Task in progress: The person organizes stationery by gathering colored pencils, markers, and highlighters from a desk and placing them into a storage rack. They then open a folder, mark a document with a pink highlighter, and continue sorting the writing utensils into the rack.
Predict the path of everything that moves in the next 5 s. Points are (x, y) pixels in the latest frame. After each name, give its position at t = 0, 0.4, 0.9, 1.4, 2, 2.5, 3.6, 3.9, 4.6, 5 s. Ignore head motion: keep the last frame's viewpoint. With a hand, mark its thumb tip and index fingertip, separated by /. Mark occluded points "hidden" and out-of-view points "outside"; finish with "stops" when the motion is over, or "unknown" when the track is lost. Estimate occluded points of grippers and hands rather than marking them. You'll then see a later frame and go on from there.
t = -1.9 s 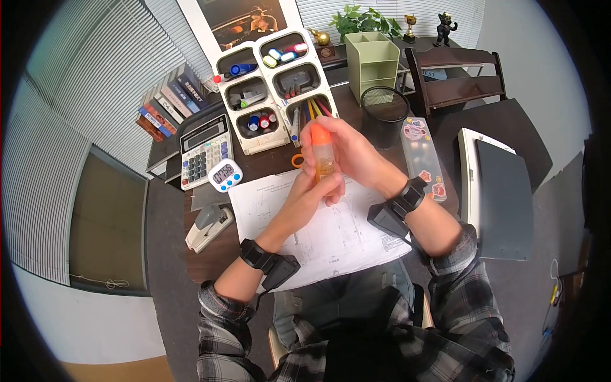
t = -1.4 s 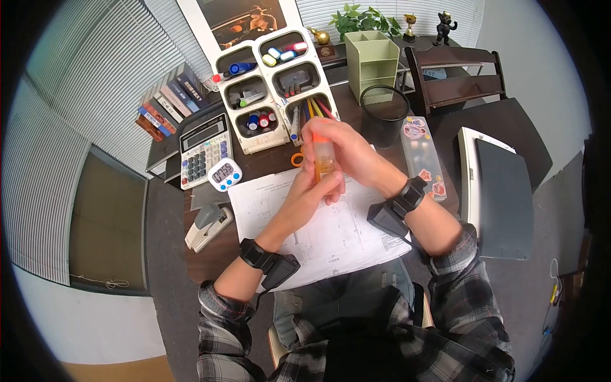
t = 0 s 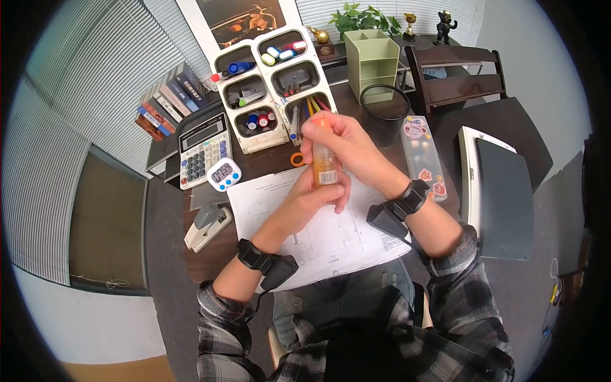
orange glue bottle cap: (322, 127) (320, 123) (320, 123) (319, 124) (316, 122) (316, 123) (317, 126) (314, 128) (308, 133) (309, 133)
left hand: (340, 189)/(343, 175) (335, 187)/(342, 168) (320, 177)/(345, 167) (310, 170)/(344, 165) (308, 163)/(332, 162) (304, 162)/(334, 163) (313, 168)/(337, 166) (323, 170)/(335, 164) (325, 174)/(328, 171) (331, 168)/(328, 169)
right hand: (308, 125)/(306, 140) (308, 123)/(305, 135) (316, 114)/(308, 129) (315, 117)/(308, 130) (318, 113)/(309, 126) (311, 120)/(313, 130) (311, 121)/(308, 130) (310, 122)/(310, 131) (309, 127)/(300, 134) (308, 126)/(303, 129)

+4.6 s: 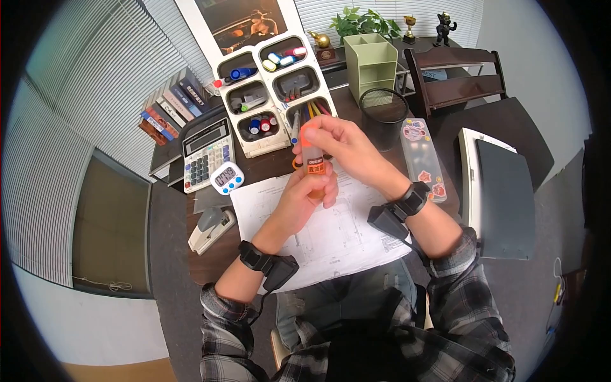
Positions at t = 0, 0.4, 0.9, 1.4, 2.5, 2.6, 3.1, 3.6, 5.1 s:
orange glue bottle cap: (308, 137) (309, 137) (309, 134) (307, 133) (314, 121) (314, 122) (312, 125) (309, 130) (311, 130)
left hand: (325, 176)/(329, 173) (331, 171)/(328, 172) (328, 169)/(327, 170) (328, 169)/(327, 169) (335, 173)/(328, 167) (332, 172)/(326, 166) (312, 161)/(326, 161) (307, 161)/(328, 170) (303, 158)/(333, 158)
right hand: (309, 131)/(300, 138) (308, 130)/(303, 133) (309, 135)/(305, 124) (312, 130)/(308, 113) (323, 114)/(310, 110) (323, 115)/(309, 110) (320, 119)/(307, 114) (315, 124)/(308, 114) (315, 127)/(305, 126)

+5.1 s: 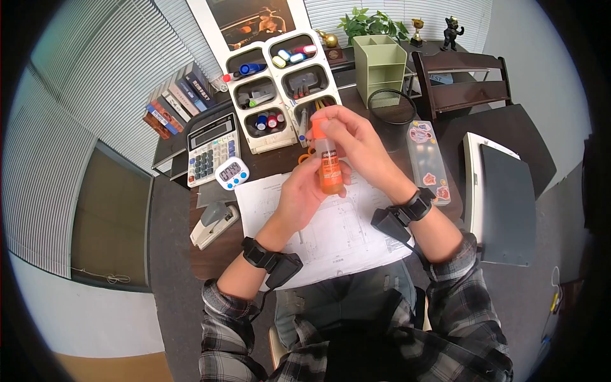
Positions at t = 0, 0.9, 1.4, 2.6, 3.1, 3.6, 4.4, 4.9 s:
translucent glue bottle with orange label: (328, 165) (327, 156) (317, 155) (322, 156) (326, 160) (326, 160) (323, 155) (326, 153)
orange glue bottle cap: (320, 128) (345, 107) (338, 114) (338, 114) hidden hidden (339, 112) (342, 109)
left hand: (311, 156)/(341, 157) (334, 170)/(317, 134) (334, 173)/(300, 126) (338, 171)/(305, 127) (337, 172)/(310, 130) (339, 173)/(310, 130) (337, 170)/(305, 126) (337, 166)/(330, 147)
right hand: (324, 125)/(314, 123) (352, 99)/(337, 94) (345, 105)/(331, 101) (342, 105)/(332, 102) unknown

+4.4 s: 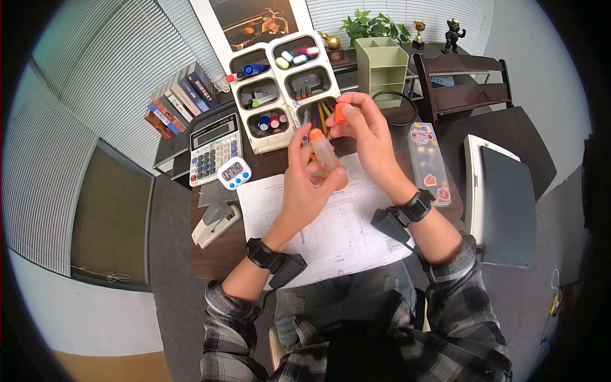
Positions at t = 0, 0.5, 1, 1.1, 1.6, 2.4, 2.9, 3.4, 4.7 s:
translucent glue bottle with orange label: (326, 156) (328, 153) (325, 155) (318, 148) (326, 155) (313, 155) stops
orange glue bottle cap: (342, 113) (345, 110) (342, 110) (342, 109) (329, 124) (316, 132) (310, 132) (310, 137) (319, 138)
left hand: (339, 170)/(308, 127) (340, 166)/(332, 148) (338, 165)/(329, 145) (333, 162)/(324, 144) (330, 169)/(332, 157) (323, 157)/(315, 135) (319, 156)/(306, 133) stops
right hand: (346, 106)/(338, 102) (350, 103)/(341, 101) (349, 105)/(339, 101) (348, 104)/(338, 101) (333, 119)/(322, 112) (321, 132)/(313, 120) (322, 130)/(309, 119) (319, 135)/(309, 124) (322, 135)/(320, 127)

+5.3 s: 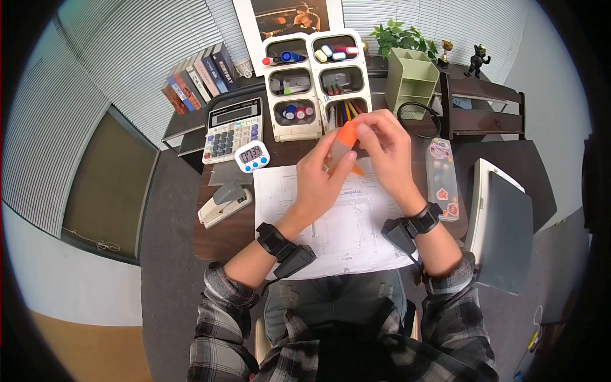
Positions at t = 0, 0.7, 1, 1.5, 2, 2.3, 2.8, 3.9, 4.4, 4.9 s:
translucent glue bottle with orange label: (339, 155) (339, 155) (338, 154) (336, 157) (397, 99) (426, 95) (418, 89) (404, 90) stops
orange glue bottle cap: (348, 133) (349, 135) (350, 133) (353, 134) (434, 90) (451, 98) (438, 89) (406, 89) stops
left hand: (354, 156)/(340, 131) (349, 154)/(340, 131) (350, 154)/(342, 135) (353, 157)/(340, 143) (350, 153)/(339, 137) (348, 150)/(341, 141) (347, 149)/(340, 143) (326, 145)/(318, 123) (336, 150)/(327, 121) (339, 146)/(331, 121)
right hand: (358, 128)/(356, 124) (355, 130)/(352, 124) (351, 134)/(350, 125) (345, 138)/(349, 130) (430, 87)/(426, 86) (447, 95)/(454, 98) (434, 87)/(444, 89) (386, 127)/(373, 107) (354, 142)/(350, 116) (354, 139)/(350, 118)

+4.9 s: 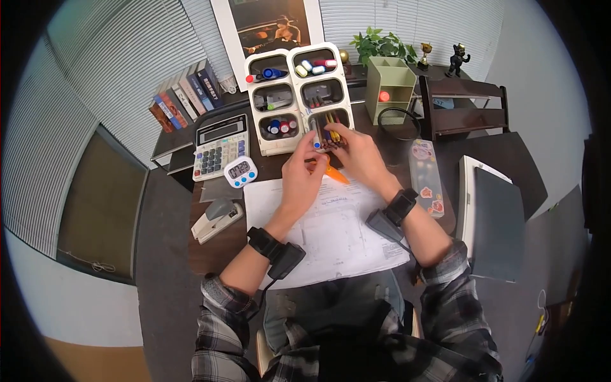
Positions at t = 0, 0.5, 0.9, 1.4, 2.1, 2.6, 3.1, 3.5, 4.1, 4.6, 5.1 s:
bunch of colored pencils: (335, 132) (339, 130) (343, 130) (339, 132) (340, 132) (339, 133) (339, 132) (339, 132) (349, 126) (355, 122) (373, 124)
right hand: (337, 149)/(331, 129) (337, 146)/(336, 129) (338, 140)/(339, 129) (338, 149)/(335, 132) (338, 149)/(338, 127) (340, 149)/(339, 129) (339, 147)/(338, 130) (339, 144)/(338, 131) (345, 132)/(345, 122) (352, 125)/(354, 115) (368, 120)/(368, 115)

